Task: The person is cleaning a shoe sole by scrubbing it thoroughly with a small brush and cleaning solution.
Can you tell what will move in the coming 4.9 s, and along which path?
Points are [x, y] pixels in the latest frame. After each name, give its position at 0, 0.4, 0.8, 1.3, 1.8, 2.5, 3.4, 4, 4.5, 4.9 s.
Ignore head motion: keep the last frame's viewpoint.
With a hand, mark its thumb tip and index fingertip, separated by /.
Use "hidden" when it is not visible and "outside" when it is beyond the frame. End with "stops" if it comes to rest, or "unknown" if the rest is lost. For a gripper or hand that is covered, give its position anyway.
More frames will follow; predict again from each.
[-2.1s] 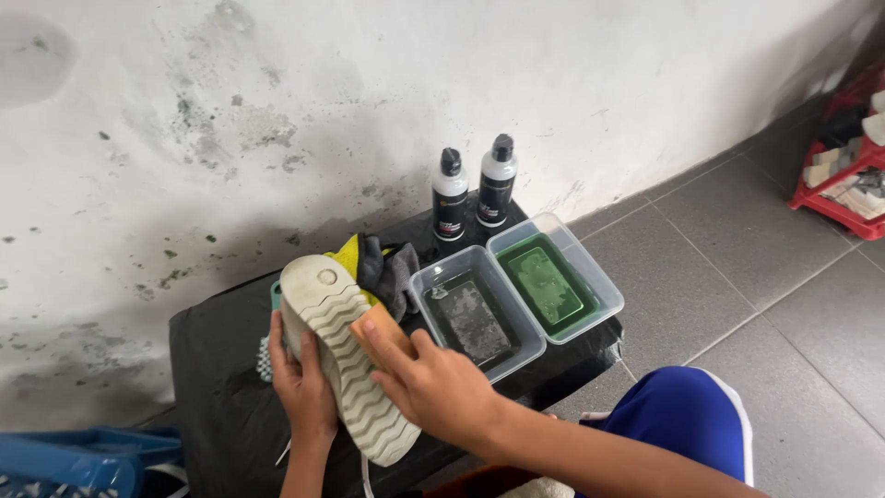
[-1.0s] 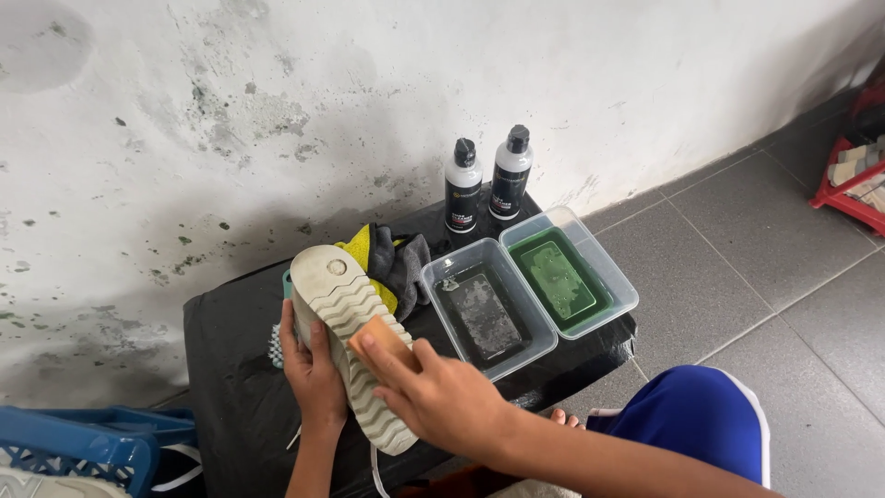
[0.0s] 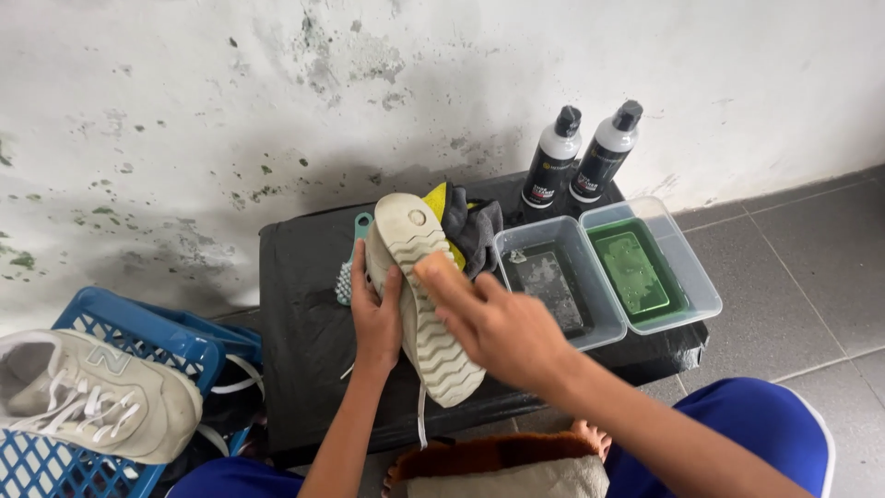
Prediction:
small wooden scrub brush: [447, 285] [461, 252] [457, 224] [447, 211] [434, 232] [445, 236] [439, 248] [442, 247] [465, 235] [461, 236]
left hand: [391, 267]/[357, 239] [403, 272]/[371, 236] [407, 271]/[371, 234] stops
right hand: [436, 314]/[421, 273] [448, 273]/[447, 241] [441, 243]/[438, 198] [435, 228]/[427, 190] [428, 269]/[418, 221] [430, 267]/[428, 222] [431, 287]/[425, 237] [435, 280]/[426, 234] [452, 263]/[451, 216] [444, 264]/[438, 221]

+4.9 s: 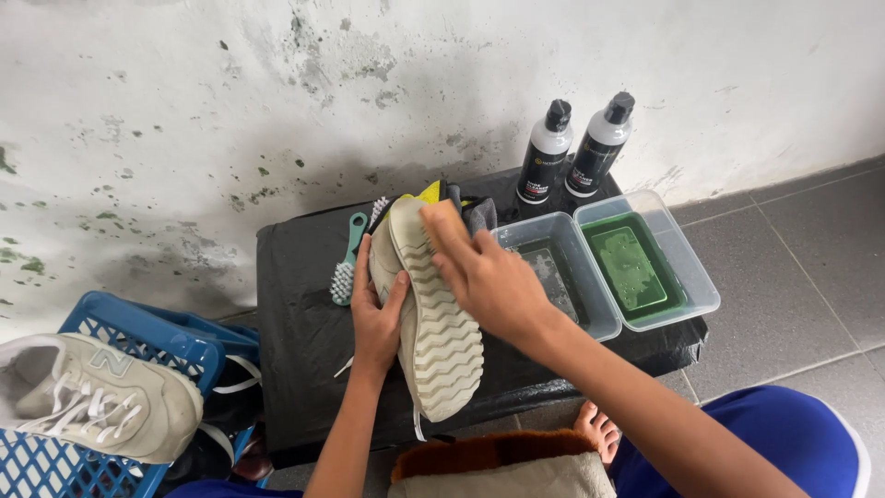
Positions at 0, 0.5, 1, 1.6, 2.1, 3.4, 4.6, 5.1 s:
small wooden scrub brush: [449, 235] [437, 238] [443, 225] [458, 234] [452, 237] [456, 239] [448, 219] [424, 219]
right hand: [432, 264]/[426, 221] [423, 267]/[414, 222] [427, 251]/[426, 206] [445, 263]/[445, 215] [441, 264]/[436, 220] [447, 264]/[440, 222] [441, 236]/[433, 191] [418, 242]/[406, 195]

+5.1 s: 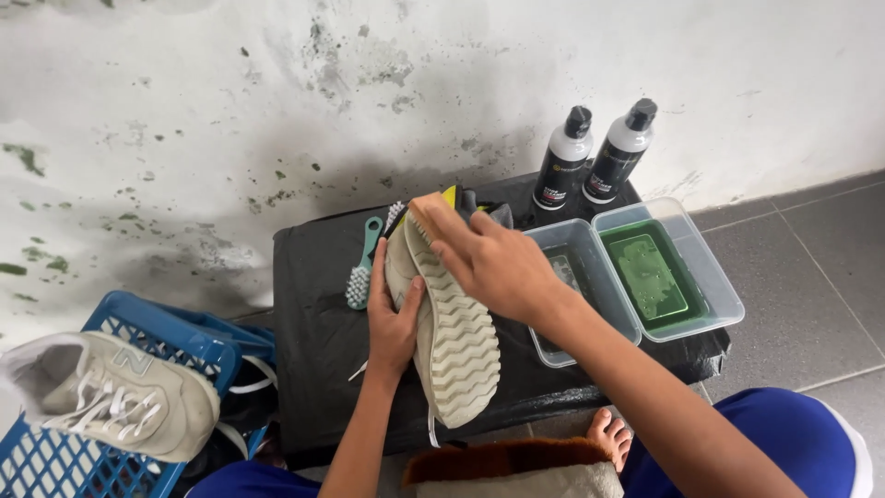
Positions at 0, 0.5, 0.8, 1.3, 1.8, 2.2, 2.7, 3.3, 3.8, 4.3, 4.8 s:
small wooden scrub brush: [441, 227] [446, 225] [444, 228] [446, 225] [431, 237] [436, 244] [461, 245] [455, 259] [454, 269] [468, 273] [451, 290]
right hand: [435, 250]/[423, 203] [431, 249]/[428, 201] [428, 256]/[421, 212] [436, 246]/[427, 201] [426, 270]/[419, 227] [426, 284]/[427, 242] [447, 280]/[449, 224] [440, 299]/[435, 244] [434, 312]/[432, 251] [452, 304]/[455, 247] [440, 327]/[435, 267]

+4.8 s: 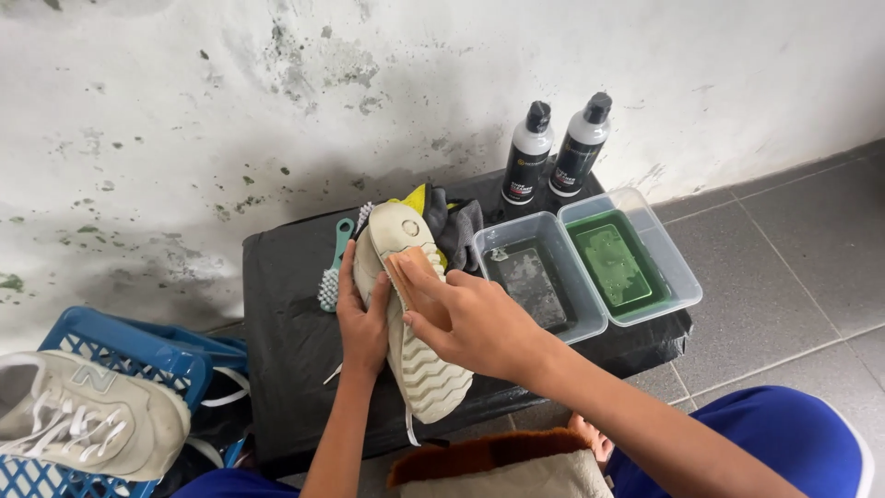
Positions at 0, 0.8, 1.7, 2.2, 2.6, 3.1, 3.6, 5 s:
beige sneaker with zigzag tread: [413, 310] [413, 313] [409, 310] [408, 310] [408, 309] [412, 312] [415, 309] [400, 297]
small wooden scrub brush: [419, 284] [444, 268] [440, 281] [427, 297] [444, 289] [430, 305] [450, 277] [437, 284]
left hand: [381, 273]/[346, 240] [380, 276]/[346, 242] [378, 272]/[343, 240] [373, 272]/[344, 240] [374, 272]/[349, 241] [380, 273]/[356, 239] [377, 273]/[357, 241] [361, 259]/[334, 252]
right hand: [410, 321]/[403, 261] [428, 293]/[433, 249] [419, 314]/[434, 275] [408, 343]/[404, 285] [425, 322]/[433, 272] [416, 346]/[415, 287] [433, 313]/[433, 248] [422, 316]/[427, 259]

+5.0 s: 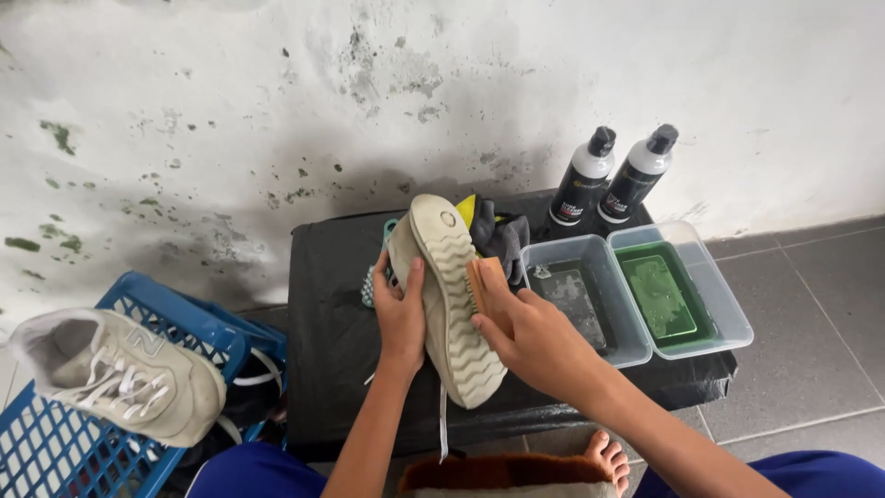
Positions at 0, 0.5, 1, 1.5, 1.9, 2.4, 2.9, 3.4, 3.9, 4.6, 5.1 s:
small wooden scrub brush: [489, 290] [475, 301] [495, 293] [501, 293] [493, 294] [499, 292] [486, 310] [487, 313] [489, 312] [500, 299] [486, 319]
left hand: [419, 257]/[388, 247] [441, 261]/[401, 244] [442, 262]/[404, 245] [436, 271]/[415, 247] [441, 262]/[404, 245] [442, 264]/[403, 248] [431, 272]/[410, 249] [431, 272]/[409, 247] [440, 263]/[405, 247] [436, 265]/[403, 247] [426, 266]/[397, 247]
right hand: [472, 320]/[481, 266] [466, 328]/[463, 274] [476, 326]/[480, 275] [482, 319]/[482, 262] [478, 320]/[482, 267] [483, 319]/[487, 265] [469, 341]/[473, 273] [464, 346]/[476, 281] [471, 344]/[473, 280] [485, 329]/[493, 276] [466, 359]/[470, 311]

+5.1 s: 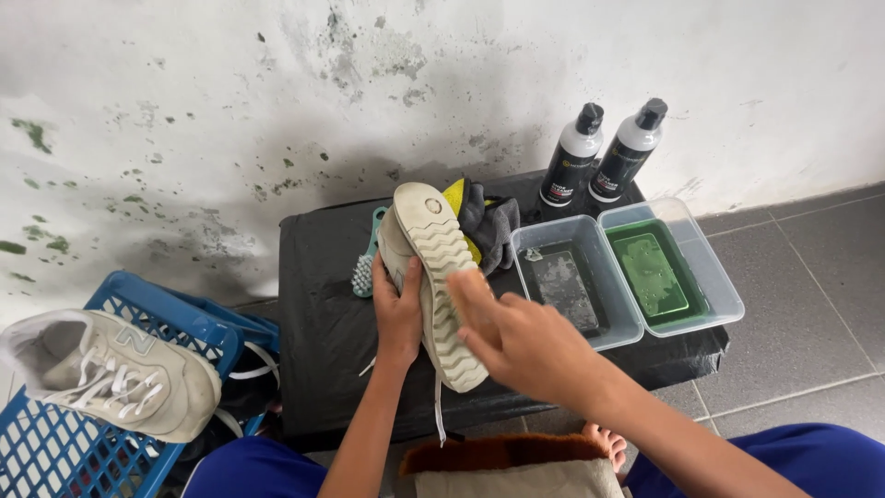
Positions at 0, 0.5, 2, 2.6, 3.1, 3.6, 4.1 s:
beige sneaker with zigzag tread: [436, 285] [435, 283] [435, 283] [438, 283] [438, 291] [433, 262] [434, 261]
small wooden scrub brush: [474, 304] [474, 307] [489, 313] [496, 313] [494, 318] [479, 306] [490, 297]
left hand: [413, 253]/[384, 235] [412, 254]/[382, 236] [413, 256]/[382, 237] [415, 260]/[388, 236] [420, 267]/[399, 255] [419, 254]/[381, 241] [427, 254]/[382, 239]
right hand: [455, 345]/[458, 297] [455, 349]/[458, 296] [464, 351]/[475, 293] [483, 343]/[482, 284] [479, 350]/[477, 289] [464, 339]/[466, 289] [462, 335]/[474, 290]

